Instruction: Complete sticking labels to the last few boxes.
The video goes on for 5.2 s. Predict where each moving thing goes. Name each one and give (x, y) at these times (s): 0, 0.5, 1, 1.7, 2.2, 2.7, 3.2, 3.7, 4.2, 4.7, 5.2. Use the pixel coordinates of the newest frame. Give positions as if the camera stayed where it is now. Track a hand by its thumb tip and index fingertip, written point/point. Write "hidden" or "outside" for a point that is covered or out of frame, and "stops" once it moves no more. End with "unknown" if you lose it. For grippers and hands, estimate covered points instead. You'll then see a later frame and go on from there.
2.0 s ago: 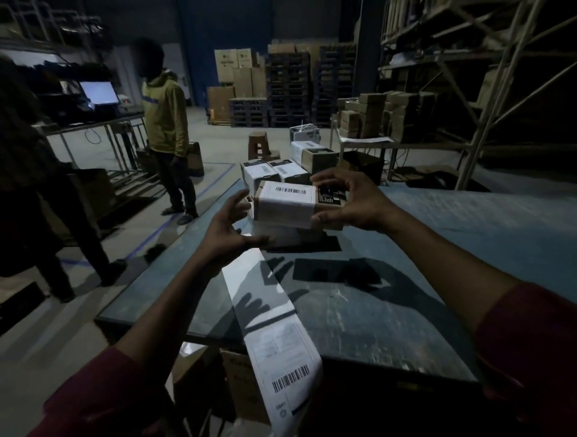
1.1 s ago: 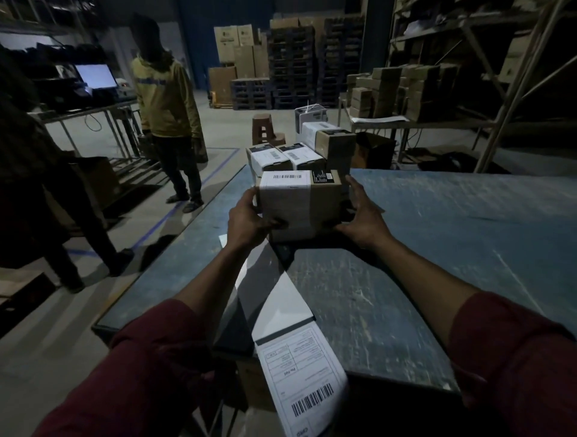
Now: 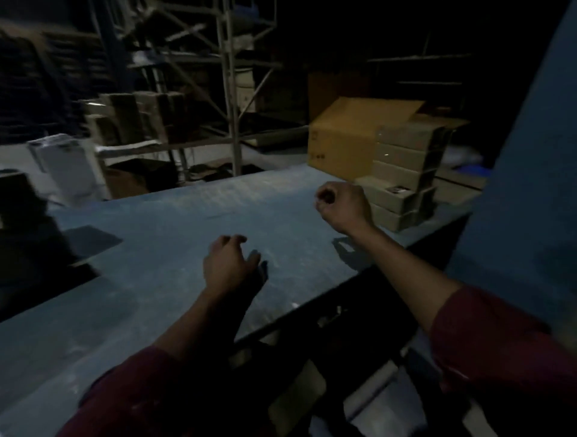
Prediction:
small cardboard box with black sticker: (386, 193) (384, 193) (367, 197) (262, 235) (139, 322) (136, 326) stops
left hand: (259, 254)/(247, 246) (263, 259)/(253, 265) (263, 259)/(253, 264) (240, 272)/(208, 221) (110, 353)/(84, 338) outside outside outside outside outside outside
right hand: (316, 202)/(315, 201) (393, 228)/(407, 206) (369, 215)/(382, 204) (291, 241)/(300, 222) (173, 314)/(170, 286) outside outside outside outside outside outside

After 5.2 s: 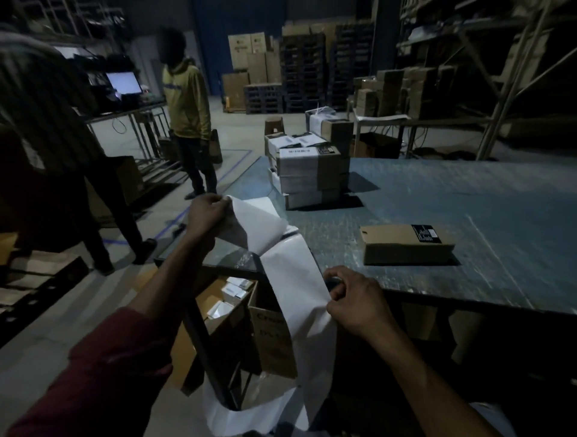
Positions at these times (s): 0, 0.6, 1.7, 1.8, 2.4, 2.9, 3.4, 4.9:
long strip of shipping labels: (296, 284) (277, 253) stops
white barcode shipping label: (255, 224) (317, 190) (416, 208) (414, 216) (395, 232) (393, 233) (394, 238) (395, 237)
left hand: (229, 198)/(233, 208) (290, 156)/(295, 157) (364, 135)/(369, 163) (382, 177)/(380, 195) (367, 224)/(370, 227) (363, 225)/(367, 228) (364, 229)/(368, 233) (374, 231)/(371, 234)
right hand: (334, 303)/(323, 278) (309, 244)/(316, 221) (419, 219)/(417, 213) (416, 224)/(412, 219) (420, 228)/(423, 236) (416, 229)/(423, 229) (414, 234)/(426, 231) (412, 233)/(426, 230)

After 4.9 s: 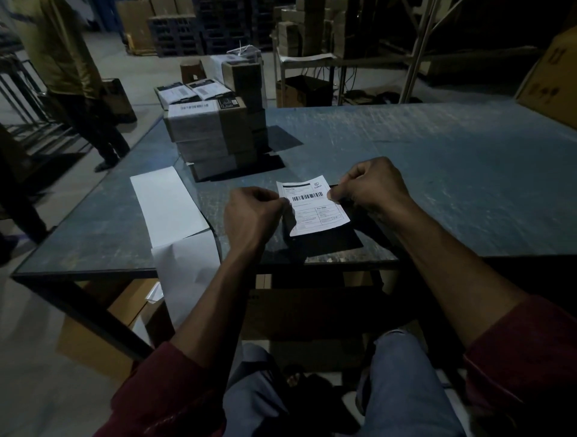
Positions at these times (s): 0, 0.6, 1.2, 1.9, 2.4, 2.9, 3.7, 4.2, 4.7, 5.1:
small cardboard box with black sticker: (320, 205) (320, 205) (320, 205) (319, 189) (324, 172) (325, 173) (319, 188) (317, 196) (320, 198) (311, 187)
white barcode shipping label: (312, 205) (311, 207) (316, 212) (305, 201) (303, 189) (306, 193) (304, 207) (300, 213) (305, 212) (294, 189)
left hand: (288, 202)/(286, 205) (285, 203)/(283, 202) (304, 190)/(294, 194) (286, 166)/(294, 178) (300, 190)/(287, 157) (316, 179)/(291, 147) (288, 153)/(288, 151) (290, 163)/(294, 167) (271, 153)/(289, 159) (268, 162)/(279, 171)
right hand: (329, 198)/(343, 193) (326, 196)/(347, 192) (327, 191)/(339, 188) (341, 208)/(331, 149) (335, 199)/(335, 130) (324, 176)/(346, 120) (318, 162)/(352, 126) (316, 174)/(342, 145) (340, 171)/(342, 167) (324, 181)/(334, 127)

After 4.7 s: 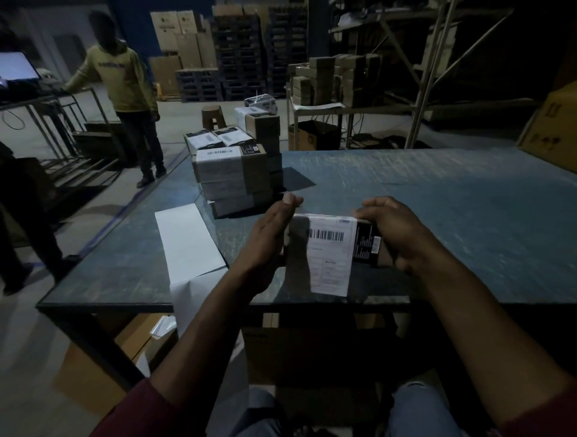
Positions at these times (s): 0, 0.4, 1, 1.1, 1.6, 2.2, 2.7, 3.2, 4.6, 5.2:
small cardboard box with black sticker: (336, 240) (329, 230) (333, 243) (332, 250) (326, 256) (325, 259) (323, 256) (320, 254) (312, 241) (238, 142)
white barcode shipping label: (321, 252) (312, 230) (323, 202) (319, 207) (316, 233) (326, 236) (316, 236) (313, 236) (304, 234) (218, 139)
left hand: (291, 198)/(307, 202) (287, 204)/(298, 213) (311, 251)/(297, 182) (310, 261)/(305, 194) (307, 250)/(307, 219) (299, 250)/(302, 226) (298, 249)/(296, 228) (304, 258)/(293, 239) (302, 255)/(282, 203) (224, 161)/(208, 127)
right hand: (354, 213)/(356, 210) (341, 225)/(349, 175) (353, 264)/(335, 208) (359, 264)/(333, 210) (348, 271)/(329, 211) (342, 271)/(334, 219) (341, 270)/(331, 229) (339, 270)/(323, 224) (321, 268)/(309, 207) (278, 154)/(271, 128)

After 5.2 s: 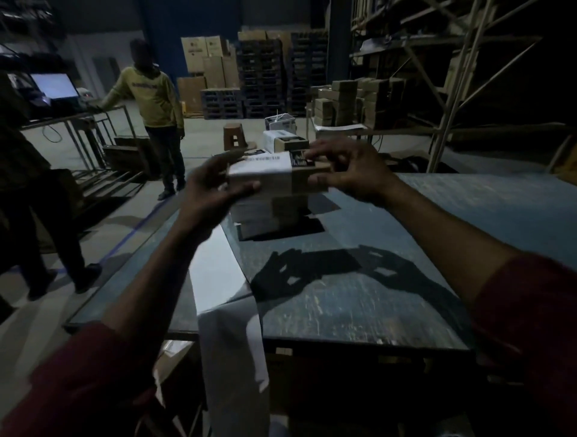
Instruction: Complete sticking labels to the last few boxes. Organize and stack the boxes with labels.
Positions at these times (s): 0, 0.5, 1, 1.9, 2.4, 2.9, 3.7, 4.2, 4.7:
small cardboard box with black sticker: (278, 173) (260, 164) stops
small cardboard box with black sticker: hidden hidden hidden outside outside outside (359, 286) (364, 288) (364, 288)
long strip of shipping labels: (227, 305) (227, 305) (227, 305) (227, 305) (227, 305) (227, 305) (227, 305) (227, 305) (227, 319)
white barcode shipping label: (261, 171) (244, 161) hidden hidden hidden hidden (242, 164) stops
left hand: (258, 188)/(245, 154) (240, 171)/(232, 151) (252, 144)/(248, 133) outside/(560, 301) outside/(563, 302) (573, 282)/(558, 254) (325, 298)/(310, 267) (247, 299)/(227, 271) (225, 291)/(231, 276)
right hand: (313, 182)/(307, 156) (279, 170)/(276, 149) (317, 161)/(319, 151) outside outside outside (383, 302)/(379, 276) (291, 296)/(284, 285) (250, 294)/(253, 277)

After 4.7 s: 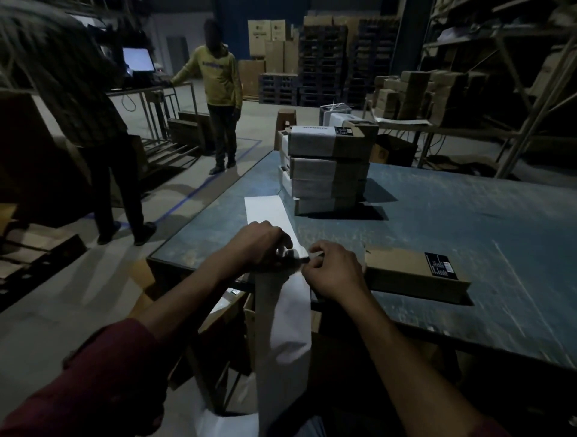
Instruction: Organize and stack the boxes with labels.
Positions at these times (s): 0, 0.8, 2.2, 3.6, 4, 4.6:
long strip of shipping labels: (281, 279) (297, 249) (297, 260) (299, 267) (302, 288) (290, 290)
left hand: (282, 255)/(288, 244) (198, 205)/(201, 212) (250, 213)/(234, 187) unknown
right hand: (306, 261)/(310, 247) (312, 235)/(315, 218) (302, 241)/(300, 233) (317, 256)/(310, 253) (309, 265)/(308, 261) (321, 316)/(319, 262)

